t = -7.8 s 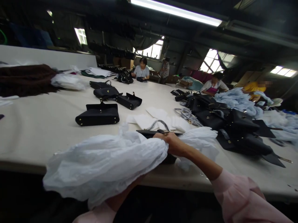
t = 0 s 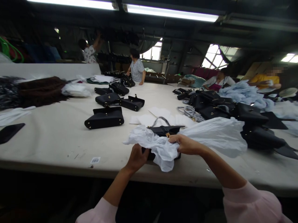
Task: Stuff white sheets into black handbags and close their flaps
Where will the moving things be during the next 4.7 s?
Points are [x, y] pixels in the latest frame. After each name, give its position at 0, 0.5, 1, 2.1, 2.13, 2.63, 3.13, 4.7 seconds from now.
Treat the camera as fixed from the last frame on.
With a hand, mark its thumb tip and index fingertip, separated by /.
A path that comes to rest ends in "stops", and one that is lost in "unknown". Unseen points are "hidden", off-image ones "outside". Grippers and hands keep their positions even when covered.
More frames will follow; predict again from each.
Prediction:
black handbag with gold clasp: [163, 135] [170, 138] [161, 137] [156, 138] [156, 137] [156, 138] [146, 136] [146, 134]
white stuffing sheet: [154, 146] [150, 144] [154, 149] hidden hidden [154, 152] hidden hidden
left hand: [148, 147]/[149, 145] [148, 143]/[146, 138] [148, 154]/[152, 148] [150, 152]/[152, 154] [150, 152]/[151, 154] [146, 152]/[149, 154] [140, 149]/[144, 152] [139, 144]/[133, 133]
right hand: [174, 149]/[174, 152] [158, 153]/[154, 145] [155, 151]/[151, 145] [154, 152]/[151, 151] [154, 152]/[152, 151] [150, 153]/[150, 156] unknown

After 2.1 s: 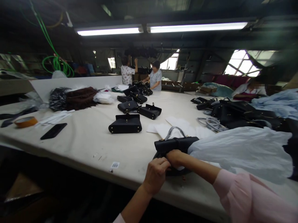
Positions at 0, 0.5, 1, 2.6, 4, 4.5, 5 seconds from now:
black handbag with gold clasp: [176, 151] [177, 152] [166, 148] [165, 145] [163, 147] [166, 153] [170, 145]
left hand: [170, 167]/[172, 169] [166, 167]/[169, 169] [159, 161]/[163, 165] [158, 155]/[150, 142] unknown

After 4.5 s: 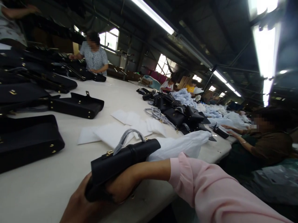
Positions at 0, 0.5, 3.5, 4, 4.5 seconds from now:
black handbag with gold clasp: [120, 167] [125, 157] hidden hidden outside
white stuffing sheet: [182, 146] [182, 146] [153, 178] outside [193, 217]

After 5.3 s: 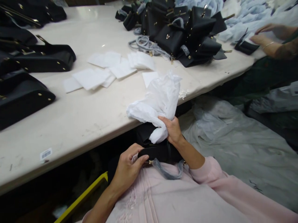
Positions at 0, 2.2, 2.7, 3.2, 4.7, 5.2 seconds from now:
black handbag with gold clasp: [159, 151] [164, 141] [161, 140] [159, 140] [149, 134] [150, 132]
white stuffing sheet: [157, 105] [154, 144] [150, 140] [147, 136] [155, 140] [160, 133]
left hand: [147, 154]/[147, 156] [140, 137]/[138, 132] unknown
right hand: [159, 116]/[159, 112] [161, 152]/[156, 138] unknown

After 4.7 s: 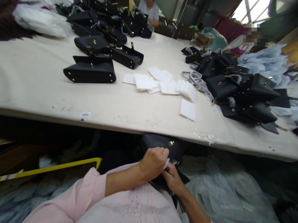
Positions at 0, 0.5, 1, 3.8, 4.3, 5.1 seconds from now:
black handbag with gold clasp: [165, 155] [165, 152] [159, 161] [161, 164] [163, 166] [163, 168]
white stuffing sheet: [167, 164] [172, 160] [172, 165] hidden hidden hidden
left hand: [163, 155]/[165, 158] [163, 157]/[162, 158] [148, 143]/[151, 147] [154, 148]/[155, 152] [158, 151]/[159, 152] [156, 162]/[159, 150]
right hand: [161, 170]/[155, 163] [156, 167]/[150, 165] [159, 177]/[160, 182] unknown

